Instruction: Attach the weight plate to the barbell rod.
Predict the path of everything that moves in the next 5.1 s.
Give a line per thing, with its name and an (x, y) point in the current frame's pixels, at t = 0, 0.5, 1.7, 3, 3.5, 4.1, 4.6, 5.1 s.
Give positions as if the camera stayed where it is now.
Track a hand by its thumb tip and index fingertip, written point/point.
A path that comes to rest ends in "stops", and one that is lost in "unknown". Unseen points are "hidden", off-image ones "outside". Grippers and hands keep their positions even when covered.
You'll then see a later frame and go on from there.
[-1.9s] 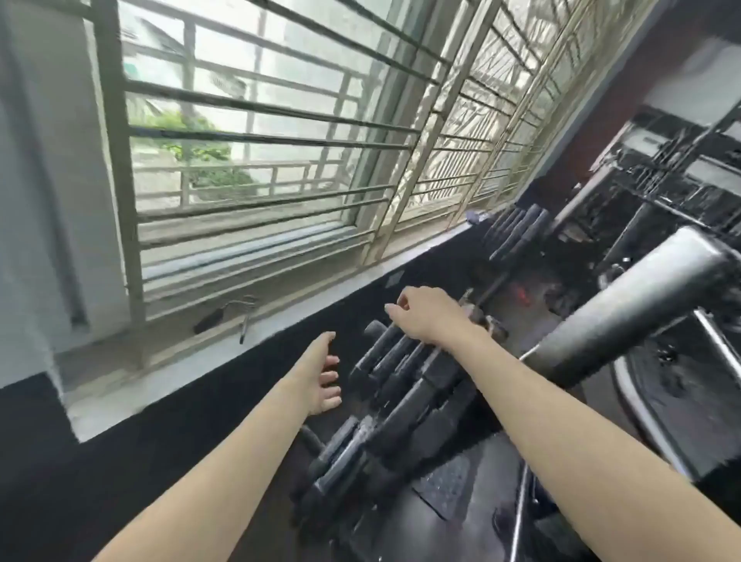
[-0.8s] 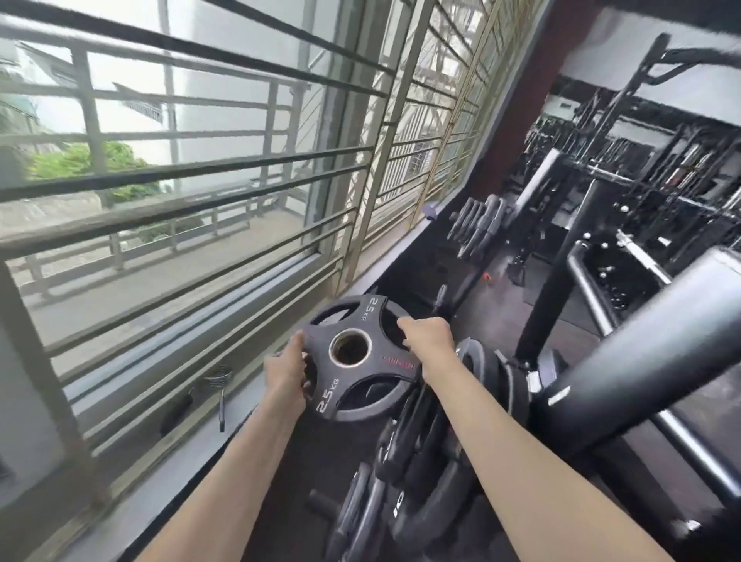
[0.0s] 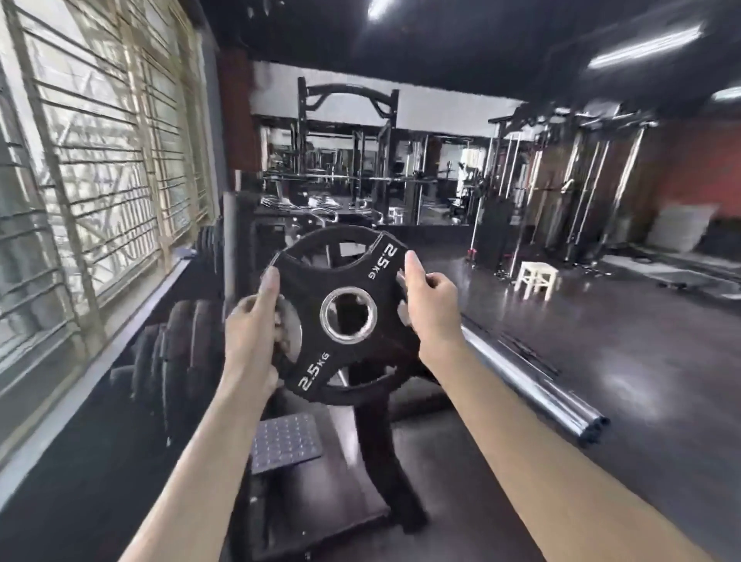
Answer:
black 2.5 kg weight plate: (347, 315) (593, 422) (561, 408) (426, 304) (425, 303) hidden hidden hidden
black 2.5 kg weight plate: (145, 372) (145, 372) (145, 372) (145, 372) (145, 372) (145, 372) (162, 380) (151, 380)
left hand: (275, 268)/(281, 309) (561, 338)/(549, 381) (583, 342)/(548, 367) (399, 309)/(390, 291) (348, 304)/(351, 304) (100, 378)/(111, 383) (135, 365)/(146, 385) (129, 365)/(139, 390)
right hand: (412, 250)/(410, 286) (714, 383)/(659, 409) (643, 354)/(568, 390) (439, 249)/(443, 274) (412, 253)/(409, 260) (156, 308)/(166, 319) (129, 328)/(145, 336) (127, 330)/(145, 331)

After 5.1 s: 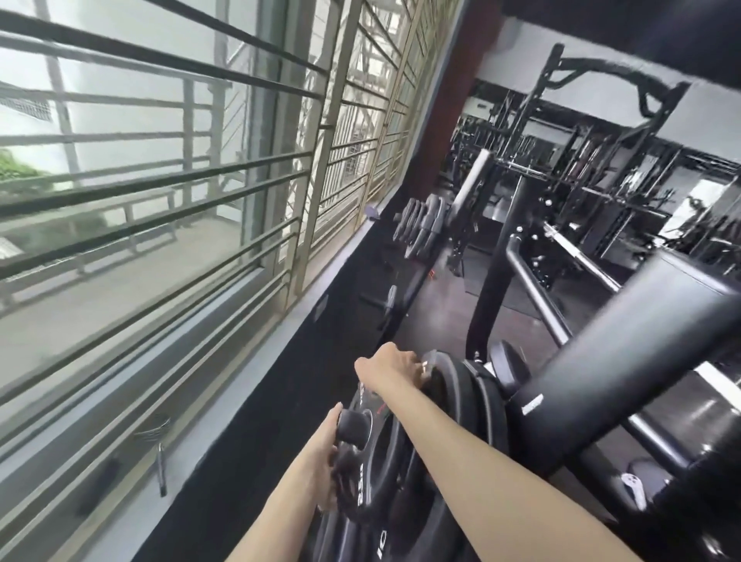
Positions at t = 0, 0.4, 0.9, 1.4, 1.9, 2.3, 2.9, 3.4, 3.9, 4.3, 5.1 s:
black 2.5 kg weight plate: (370, 440) (351, 433) (329, 380) outside hidden hidden hidden hidden hidden hidden outside
left hand: (357, 414)/(362, 463) (340, 406)/(350, 464) (299, 340)/(289, 371) (562, 520)/(500, 484) unknown
right hand: (371, 364)/(382, 365) (366, 377)/(370, 375) (374, 329)/(374, 338) outside unknown

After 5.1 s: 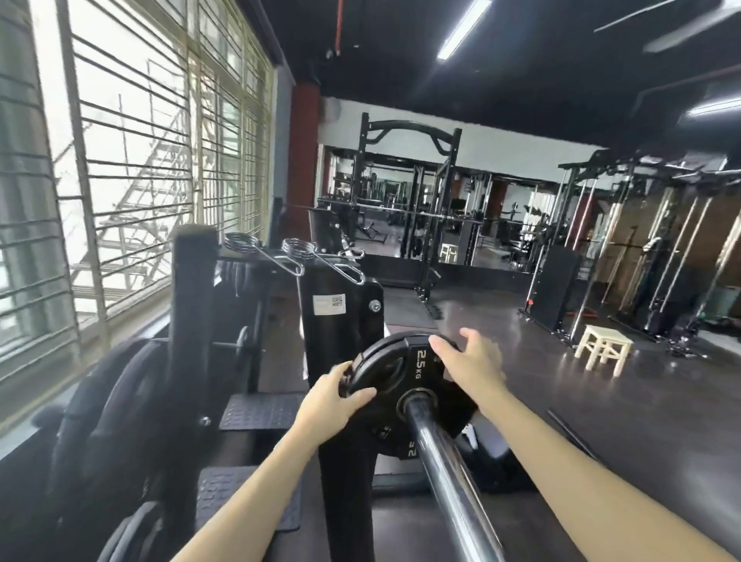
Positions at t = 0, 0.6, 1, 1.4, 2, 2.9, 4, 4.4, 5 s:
black 2.5 kg weight plate: hidden (61, 427) (78, 415) (101, 426) (65, 429) (7, 390) outside outside outside
left hand: (376, 390)/(356, 369) outside/(22, 441) (11, 413)/(45, 447) (39, 410)/(78, 451) (46, 422)/(38, 458) outside outside outside outside
right hand: (424, 335)/(453, 334) (132, 353)/(142, 365) (31, 360)/(47, 373) (57, 362)/(94, 365) (56, 374)/(82, 373) (78, 331)/(86, 358) outside outside outside

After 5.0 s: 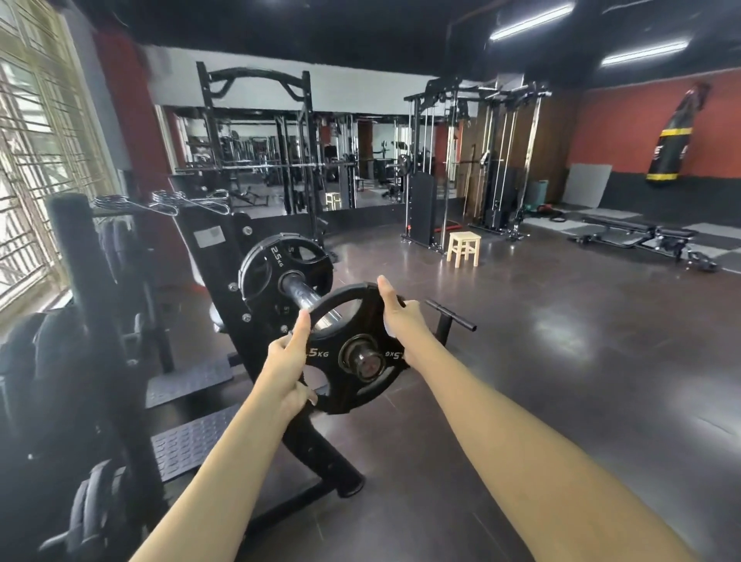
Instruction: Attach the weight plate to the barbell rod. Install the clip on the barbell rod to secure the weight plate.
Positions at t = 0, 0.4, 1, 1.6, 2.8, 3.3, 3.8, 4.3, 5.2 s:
black 2.5 kg weight plate: (355, 351) (344, 338) (311, 304) (293, 286) stops
chrome spring clip: (189, 200) (189, 200) (189, 200) (189, 200) (187, 197) (204, 163) (287, 218) (398, 319) (408, 391)
left hand: (308, 301)/(312, 330) (305, 286)/(295, 311) (270, 260)/(235, 285) (255, 253)/(224, 277) (175, 197)/(168, 201) (187, 144)/(177, 153) (267, 190)/(276, 205) (387, 288)/(388, 301) (403, 372)/(387, 353)
right hand: (379, 268)/(404, 298) (359, 269)/(375, 306) (317, 239)/(344, 273) (303, 231)/(325, 251) (205, 212)/(219, 211) (229, 187)/(237, 192) (337, 195)/(336, 225) (408, 294)/(404, 331) (428, 410)/(418, 409)

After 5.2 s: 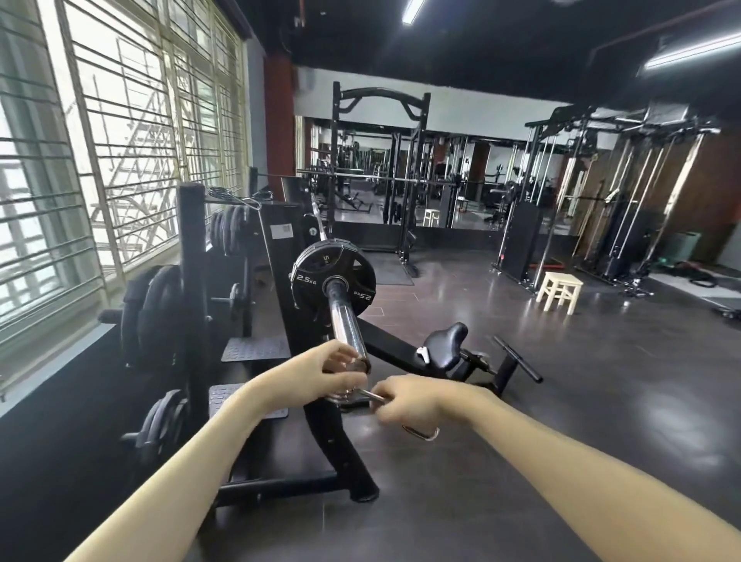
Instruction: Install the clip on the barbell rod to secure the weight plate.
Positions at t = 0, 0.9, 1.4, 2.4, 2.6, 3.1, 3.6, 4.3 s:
chrome spring clip: (368, 396) (369, 378) (392, 392) (373, 378) (369, 383) (373, 389) (372, 368) (372, 362)
left hand: (366, 378)/(363, 358) (356, 399)/(360, 353) (371, 397)/(386, 351) (348, 376)/(350, 333) (347, 380)/(347, 348) (360, 343)/(359, 378) (355, 345)/(365, 369) (355, 341)/(366, 363)
right hand: (379, 419)/(377, 417) (411, 338)/(410, 372) (416, 394)/(384, 410) (389, 405)/(382, 424) (386, 410)/(378, 432) (394, 402)/(397, 426) (393, 367)/(404, 376) (383, 327)/(391, 356)

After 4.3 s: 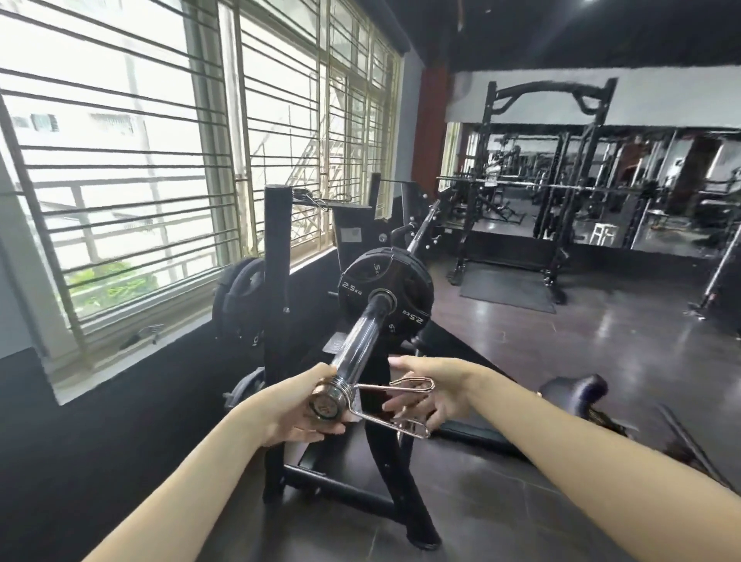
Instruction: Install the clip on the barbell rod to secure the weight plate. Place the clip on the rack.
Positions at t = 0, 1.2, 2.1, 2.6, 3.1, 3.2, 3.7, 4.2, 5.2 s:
chrome spring clip: (365, 402) (389, 416) (406, 329) (411, 319) stops
left hand: (339, 372)/(349, 403) (343, 367)/(343, 423) (388, 292)/(382, 324) (391, 284)/(385, 313) (389, 290)/(391, 315) (389, 289)/(391, 315) (389, 284)/(390, 312) (340, 253)/(340, 272) (328, 206)/(330, 206)
right hand: (388, 362)/(389, 402) (424, 404)/(408, 447) (442, 315)/(429, 330) (442, 305)/(429, 318) (443, 307)/(429, 318) (443, 307)/(428, 318) (440, 300)/(426, 322) (434, 266)/(434, 276) (379, 236)/(379, 248)

